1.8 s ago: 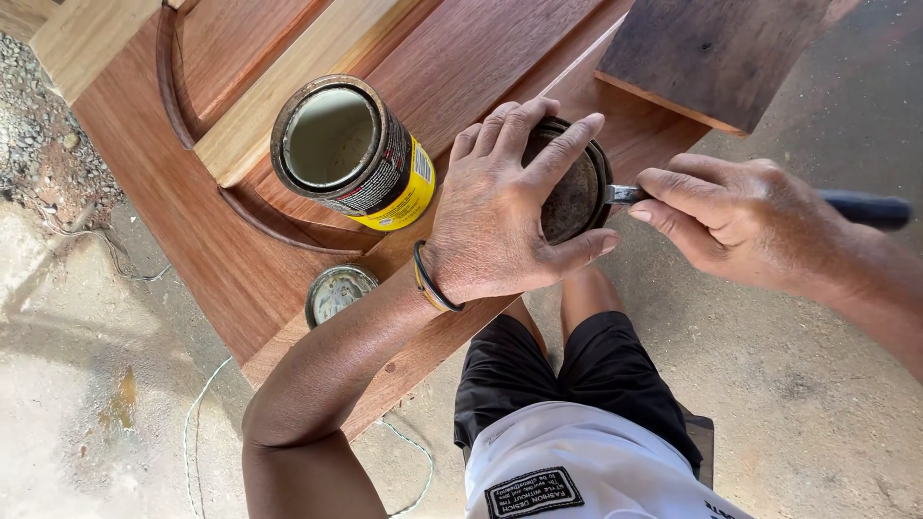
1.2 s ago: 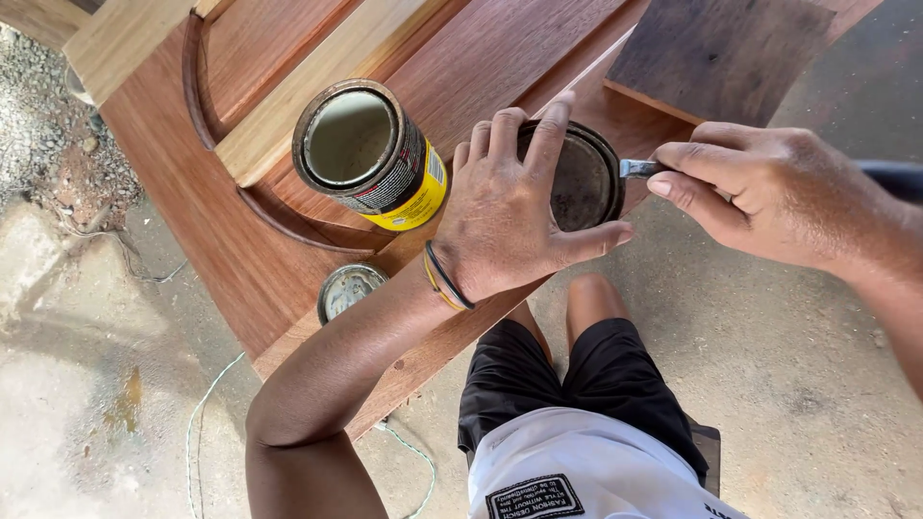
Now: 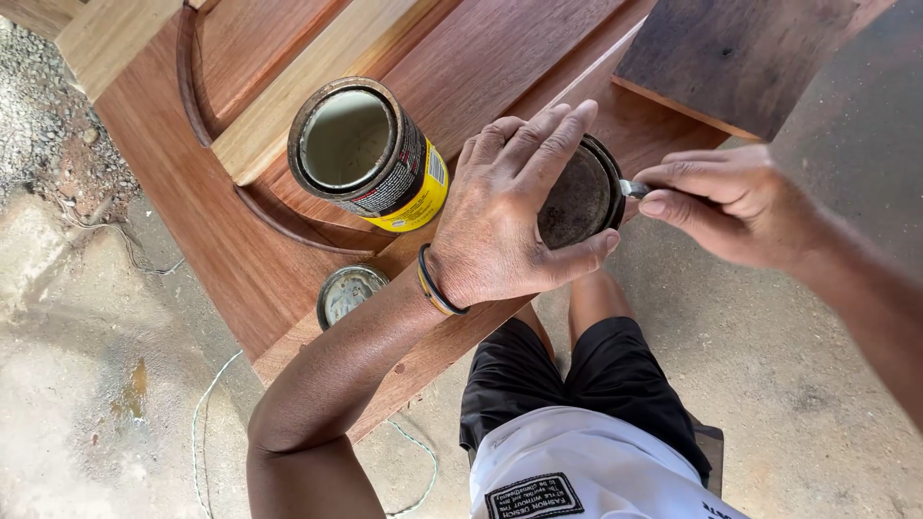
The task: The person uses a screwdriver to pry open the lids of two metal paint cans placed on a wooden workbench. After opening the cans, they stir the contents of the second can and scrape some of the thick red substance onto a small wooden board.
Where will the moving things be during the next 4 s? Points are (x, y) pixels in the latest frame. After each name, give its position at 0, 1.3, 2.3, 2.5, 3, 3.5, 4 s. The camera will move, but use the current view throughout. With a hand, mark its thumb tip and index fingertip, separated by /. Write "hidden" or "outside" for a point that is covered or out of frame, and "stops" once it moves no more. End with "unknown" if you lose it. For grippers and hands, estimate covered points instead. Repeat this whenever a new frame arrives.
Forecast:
flat metal prying tool with dark blue handle: (699, 199) (704, 166) (619, 265) (619, 263) (698, 206) (750, 189) (677, 186)
round metal lid with red-smeared underside: (562, 196) (562, 196) (544, 207) stops
rusty can of red paste: (558, 205) (558, 205) (542, 218) stops
left hand: (613, 238)/(587, 107) (592, 279)/(572, 135) (584, 277)/(563, 142) (575, 268)/(560, 137) (608, 298)/(536, 147) (584, 287)/(550, 123) (584, 252)/(555, 124)
right hand: (644, 209)/(629, 188) (649, 194)/(649, 177) (567, 284)/(584, 179) (562, 285)/(573, 182) (682, 213)/(678, 205) (639, 212)/(661, 206) (627, 197)/(672, 197)

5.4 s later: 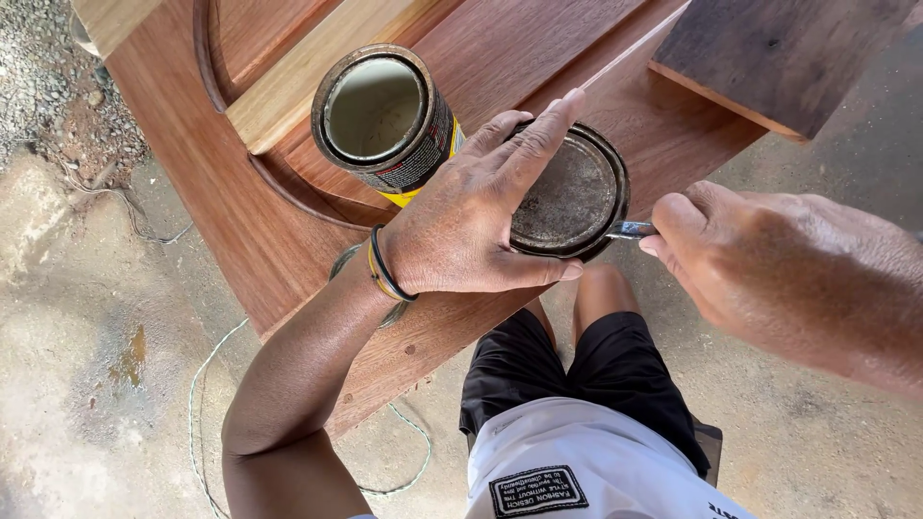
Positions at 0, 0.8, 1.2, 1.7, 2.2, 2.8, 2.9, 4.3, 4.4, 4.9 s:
flat metal prying tool with dark blue handle: (707, 241) (775, 268) (773, 247) (703, 265) (646, 264) (734, 194) (740, 189) (747, 190) (748, 190) (699, 221)
left hand: (583, 270)/(570, 106) (596, 284)/(576, 108) (597, 274)/(588, 112) (598, 270)/(584, 114) (608, 256)/(594, 125) (607, 249)/(604, 124) (609, 248)/(605, 123) (598, 255)/(608, 139) (595, 256)/(609, 141) (593, 238)/(600, 135)
right hand: (655, 242)/(705, 255) (632, 263)/(691, 273) (635, 246)/(699, 258) (684, 287)/(695, 295) (638, 270)/(646, 272) (722, 216)/(747, 216) (728, 206)/(776, 212) (723, 205)/(802, 209) (719, 214)/(790, 212) (680, 238)/(719, 237)

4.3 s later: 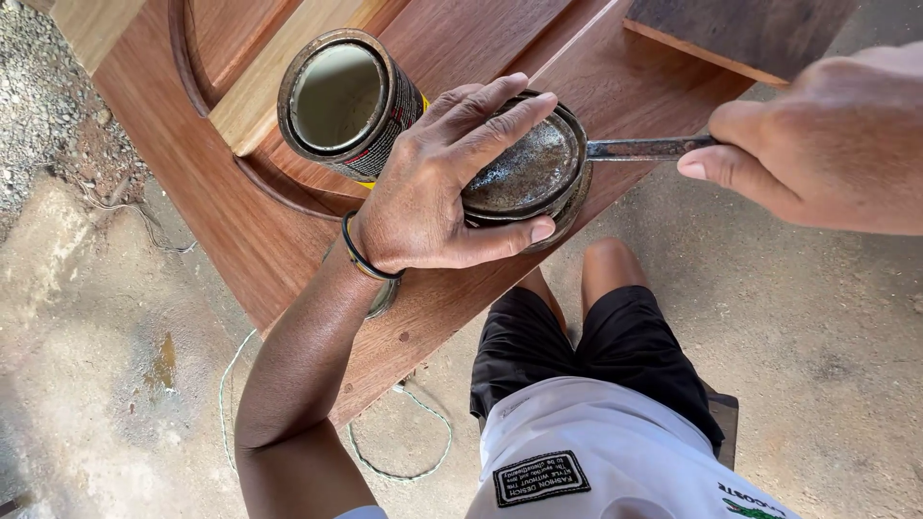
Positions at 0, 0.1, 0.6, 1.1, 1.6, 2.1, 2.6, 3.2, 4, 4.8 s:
flat metal prying tool with dark blue handle: (714, 146) (715, 146) (668, 182) (658, 210) (610, 182) (614, 183) (613, 188) (617, 190) (613, 193) (661, 189)
round metal lid with red-smeared underside: (519, 159) (520, 158) (510, 150) (497, 143) (494, 135) (480, 133) (491, 150) (499, 166) (340, 122) (342, 241)
rusty can of red paste: (524, 182) (524, 180) (516, 183) (516, 183) (517, 179) (517, 181) (516, 184) (517, 186) (506, 181) (505, 178)
left hand: (552, 224)/(545, 104) (550, 226)/(547, 105) (540, 207)/(538, 100) (523, 197)/(530, 127) (525, 181)/(520, 132) (491, 157)/(489, 125) (511, 192)/(497, 155) (534, 230)/(528, 182) (255, 98)/(267, 67) (286, 211)/(309, 191)
right hand: (689, 163)/(773, 161) (686, 173)/(761, 165) (649, 202)/(690, 198) (612, 228)/(629, 227) (555, 183)/(537, 130) (568, 185)/(567, 187) (565, 187)/(547, 153) (570, 188)/(550, 179) (570, 190)/(550, 160) (641, 152)/(606, 156)

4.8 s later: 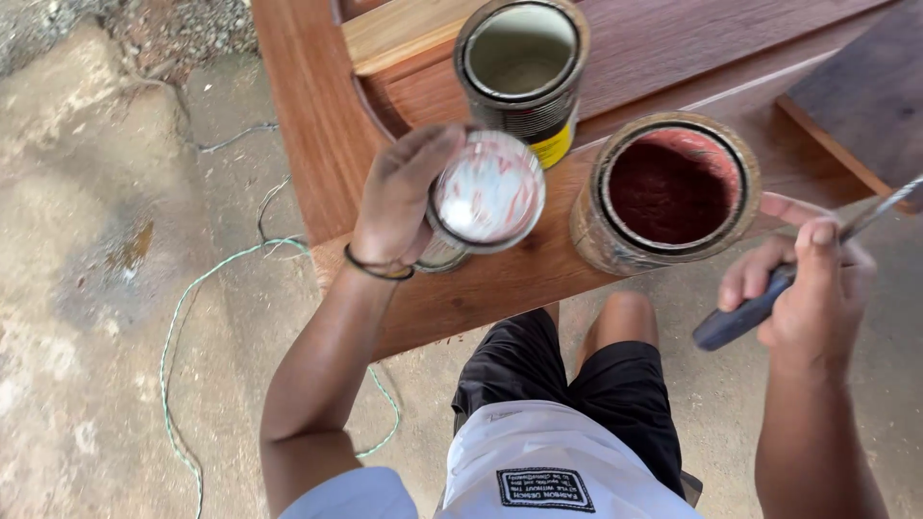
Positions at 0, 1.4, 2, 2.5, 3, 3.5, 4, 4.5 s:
flat metal prying tool with dark blue handle: (815, 257) outside outside outside outside outside (864, 402) (916, 439)
round metal lid with red-smeared underside: (487, 189) (512, 229) stops
small square wooden board: (865, 108) outside outside outside (862, 356) (853, 337) (811, 357) (904, 332)
left hand: (458, 138)/(479, 130) (776, 347)/(750, 246) (838, 486)/(887, 404) (795, 486)/(858, 409) (764, 316)/(782, 321) (767, 378)/(769, 356) (821, 396)/(863, 264) (853, 274)/(835, 263)
right hand: (819, 216)/(761, 209) outside outside outside outside outside/(922, 395) (855, 366)/(839, 340) outside/(872, 368)

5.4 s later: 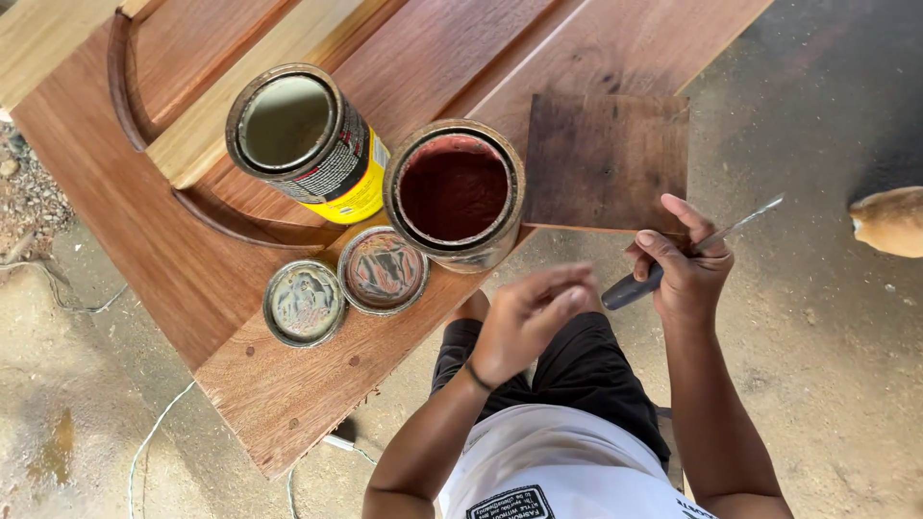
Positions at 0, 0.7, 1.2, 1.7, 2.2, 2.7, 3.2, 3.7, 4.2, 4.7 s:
flat metal prying tool with dark blue handle: (692, 251) (672, 220) (682, 233) (790, 166) (701, 63) (636, 33) (668, 83) (748, 116) (686, 251) (681, 254)
small square wooden board: (607, 163) (594, 147) (596, 145) (654, 91) (589, 120) (563, 111) (543, 125) (598, 103) (624, 138) (630, 141)
left hand: (584, 294)/(592, 263) (507, 249)/(333, 180) (510, 247)/(339, 185) (513, 248)/(348, 187) (513, 242)/(340, 171) (510, 245)/(343, 171) (508, 252)/(336, 172) (506, 248)/(342, 166) stops
right hand: (641, 237)/(667, 200) (627, 214)/(659, 168) (653, 211)/(689, 154) (740, 137)/(758, 107) (651, 43)/(653, 46) (588, 25)/(587, 15) (640, 111)/(674, 117) (694, 105)/(706, 88) (648, 224)/(633, 222) (651, 226)/(635, 221)

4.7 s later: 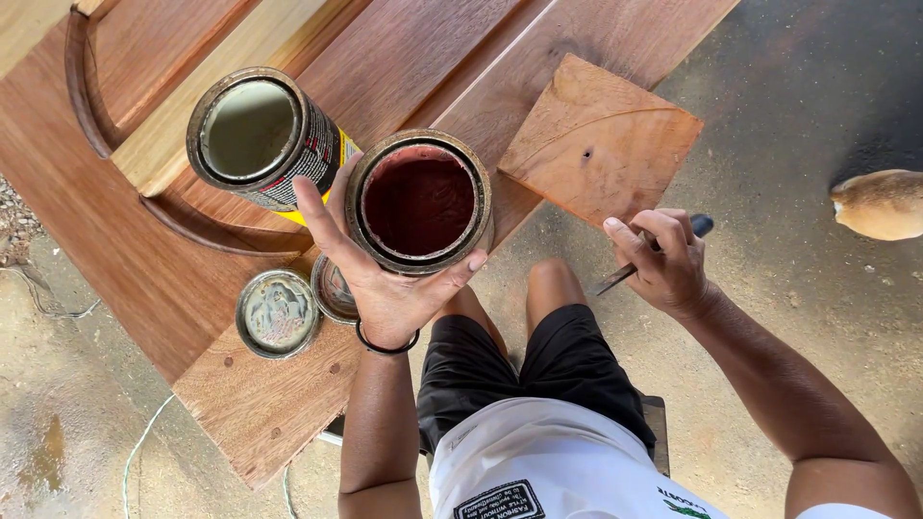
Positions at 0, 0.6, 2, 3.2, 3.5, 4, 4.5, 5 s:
flat metal prying tool with dark blue handle: (656, 255) (651, 230) (710, 189) (747, 112) (800, 23) (805, 16) outside (549, 135)
small square wooden board: (601, 144) (559, 136) (571, 165) (583, 105) (624, 43) (627, 57) (579, 104) (510, 124)
right hand: (627, 227)/(610, 224) (612, 200)/(611, 216) (657, 165)/(616, 156) (693, 105)/(704, 82) (722, 10)/(719, 10) (726, 8)/(726, 15) (576, 30)/outside (514, 157)/(552, 139)

